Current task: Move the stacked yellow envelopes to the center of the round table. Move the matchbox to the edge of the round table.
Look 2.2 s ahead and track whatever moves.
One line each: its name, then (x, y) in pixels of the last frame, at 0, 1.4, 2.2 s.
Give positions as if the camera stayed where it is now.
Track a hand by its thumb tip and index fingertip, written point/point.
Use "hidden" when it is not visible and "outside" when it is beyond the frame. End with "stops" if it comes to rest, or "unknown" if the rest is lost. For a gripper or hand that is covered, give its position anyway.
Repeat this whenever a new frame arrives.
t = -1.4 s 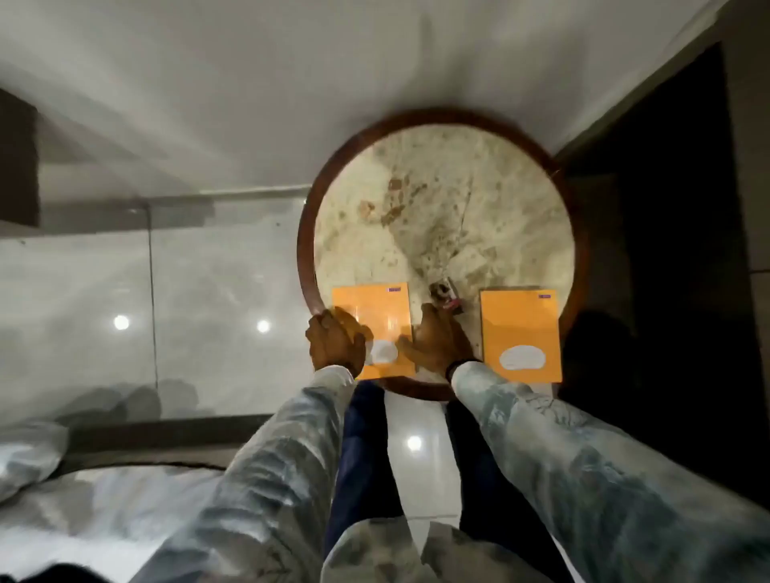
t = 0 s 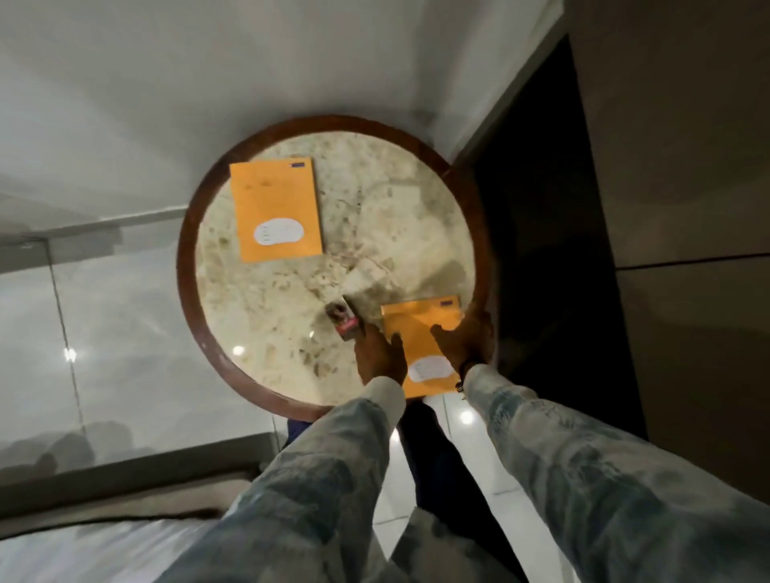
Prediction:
yellow envelope with white label: (425, 345) (257, 194) (257, 209)
left hand: (394, 335)/(380, 335) (251, 201)/(237, 194) (259, 215)/(243, 225)
right hand: (431, 330)/(464, 308) (303, 195)/(310, 192) (306, 208)/(312, 215)

